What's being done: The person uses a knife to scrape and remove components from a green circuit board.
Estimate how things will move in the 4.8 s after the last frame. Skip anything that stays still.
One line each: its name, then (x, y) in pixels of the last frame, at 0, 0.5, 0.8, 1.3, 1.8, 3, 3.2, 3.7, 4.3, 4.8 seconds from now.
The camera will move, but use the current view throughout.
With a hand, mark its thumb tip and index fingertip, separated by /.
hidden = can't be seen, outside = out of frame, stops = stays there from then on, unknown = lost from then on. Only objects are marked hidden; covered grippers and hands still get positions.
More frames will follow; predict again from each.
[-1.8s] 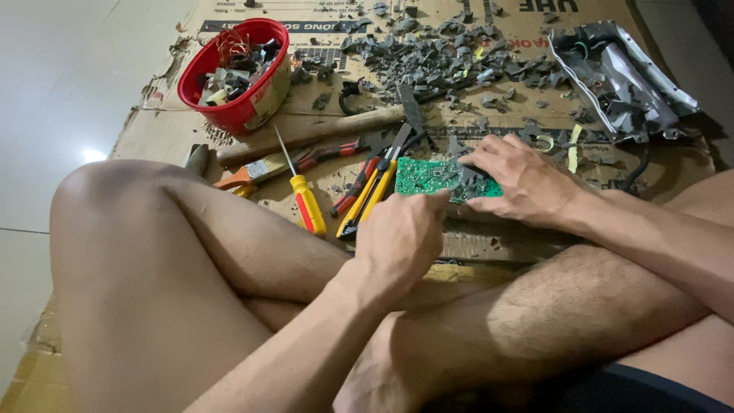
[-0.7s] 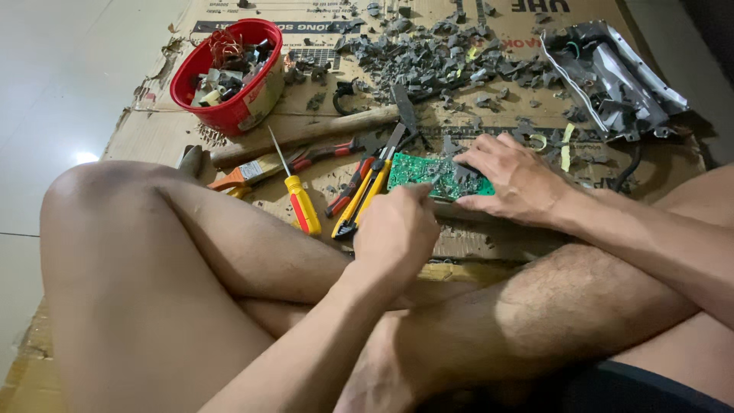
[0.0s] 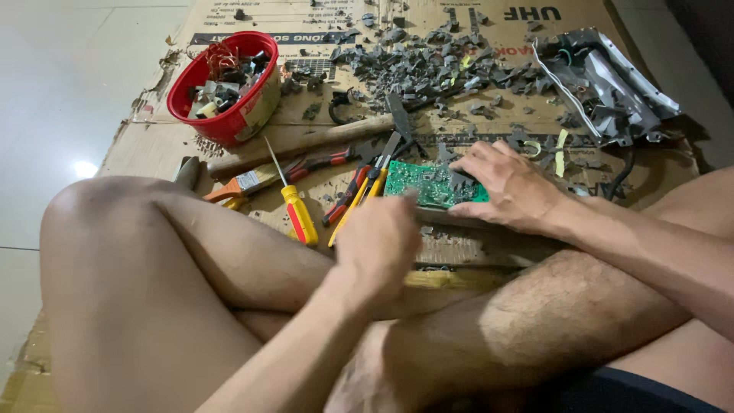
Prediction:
green circuit board: (440, 187) (438, 185) (447, 177) (463, 182) (477, 178) (488, 171) (492, 183) (472, 183) (466, 181) (465, 180)
wooden-handled screwdriver: (420, 193) (416, 197) (392, 185) (386, 227) (386, 227) (386, 227) (386, 227) (393, 194) (441, 211) (448, 201)
orange-handled paintbrush: (237, 185) (237, 185) (237, 185) (237, 185) (259, 174) (403, 178) (459, 195) (316, 180) stops
left hand: (412, 218)/(429, 210) (402, 230)/(416, 211) (385, 215)/(388, 207) (328, 193)/(313, 185) (233, 168)/(227, 180) (405, 221)/(411, 203) (424, 207)/(438, 204) (424, 222)/(403, 219) (431, 237)/(429, 226) (433, 234)/(438, 222)
right hand: (448, 210)/(454, 169) (443, 214)/(453, 169) (448, 207)/(464, 150) (474, 216)/(500, 176) (481, 220)/(510, 165) (502, 211)/(518, 158) (501, 212)/(517, 167) (478, 217)/(500, 171) (451, 209)/(488, 175) (451, 213)/(489, 180)

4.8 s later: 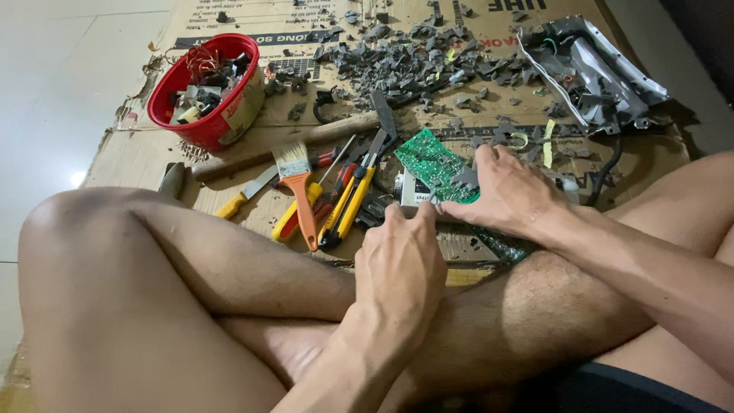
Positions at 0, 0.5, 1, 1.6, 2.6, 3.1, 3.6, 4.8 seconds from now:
green circuit board: (452, 177) (447, 175) (444, 165) (436, 179) (431, 183) stops
left hand: (417, 233)/(423, 221) (437, 218)/(425, 216) (435, 205)/(442, 210) (412, 236)/(424, 225) (395, 223)/(409, 228) (391, 201)/(401, 211) (399, 206)/(397, 211) (408, 220)/(415, 224)
right hand: (439, 210)/(476, 176) (438, 218)/(479, 173) (475, 193)/(482, 175) (445, 217)/(464, 171) (448, 217)/(455, 167) (453, 206)/(429, 167) (453, 201)/(435, 168) (439, 209)/(441, 168)

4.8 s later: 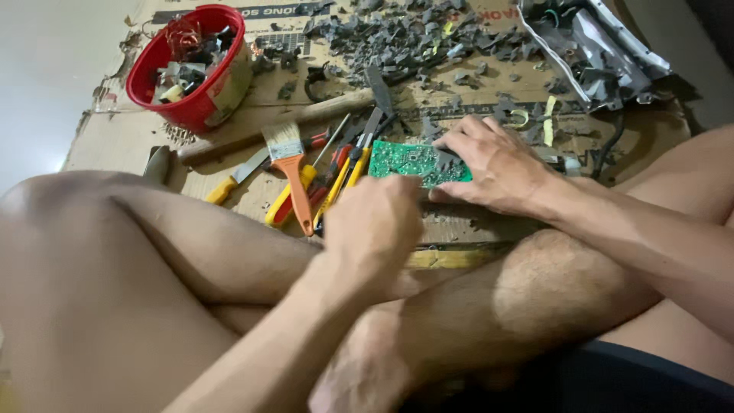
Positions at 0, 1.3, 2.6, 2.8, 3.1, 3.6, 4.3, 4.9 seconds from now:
green circuit board: (431, 165) (436, 164) (434, 154) (436, 150) (437, 145) (436, 149) stops
wooden-handled screwdriver: hidden (393, 134) (318, 150) (323, 157) (316, 162) (296, 154) (275, 177) (275, 177)
orange-handled paintbrush: (289, 164) (289, 164) (289, 164) (286, 142) (279, 145) (243, 152) stops
yellow utility knife: (350, 171) (350, 171) (350, 171) (350, 171) (350, 171) (350, 171) (355, 166) (399, 142)
left hand: (409, 201)/(415, 205) (384, 147)/(396, 150) (314, 163)/(318, 164) (314, 174)/(307, 167) (298, 189)/(292, 179) (318, 194)/(308, 178) (368, 212)/(345, 184) (393, 182)/(384, 151)
right hand: (438, 190)/(440, 147) (448, 181)/(443, 143) (435, 178)/(448, 127) (437, 174)/(448, 129) (444, 156)/(455, 131) (453, 160)/(460, 139) stops

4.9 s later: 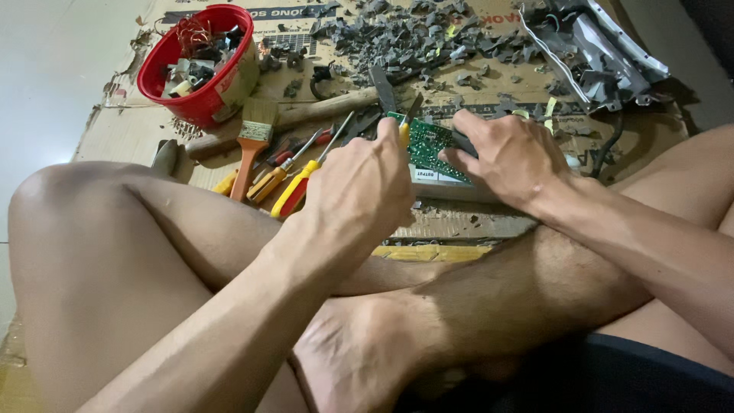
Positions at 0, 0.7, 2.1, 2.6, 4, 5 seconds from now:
green circuit board: (438, 150) (438, 148) (454, 166) (456, 170) stops
yellow utility knife: (404, 134) (412, 135) (385, 149) (389, 153) (390, 161) (393, 159)
left hand: (397, 174)/(389, 145) (395, 168)/(391, 150) (388, 162)/(386, 147) (397, 166)/(398, 158) (390, 168)/(387, 160) (394, 169)/(391, 156)
right hand: (456, 153)/(462, 141) (454, 153)/(459, 143) (447, 149)/(466, 151) (446, 147)/(465, 150) (445, 156)/(464, 162) (444, 154)/(464, 158)

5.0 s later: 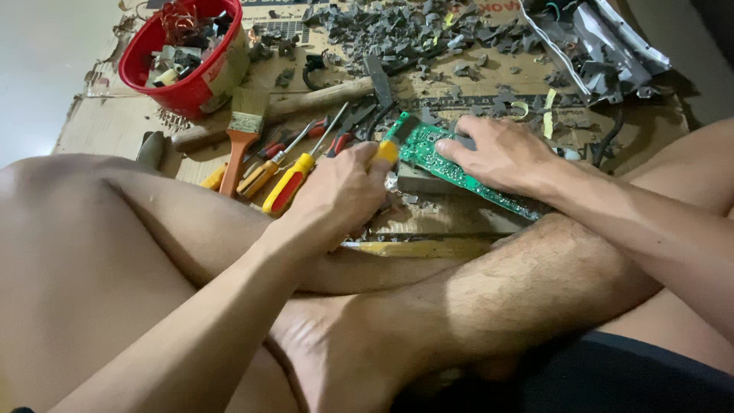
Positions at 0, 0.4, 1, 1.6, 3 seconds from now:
green circuit board: (450, 165) (448, 167) (448, 165) (441, 134) (441, 146)
left hand: (388, 163)/(384, 149) (391, 162)/(386, 152) (380, 160)/(376, 149) (375, 159)/(369, 144) (377, 165)/(369, 137)
right hand: (439, 147)/(459, 151) (441, 147)/(461, 157) (440, 143)/(462, 149) (451, 148)/(459, 127) (428, 177)/(436, 121)

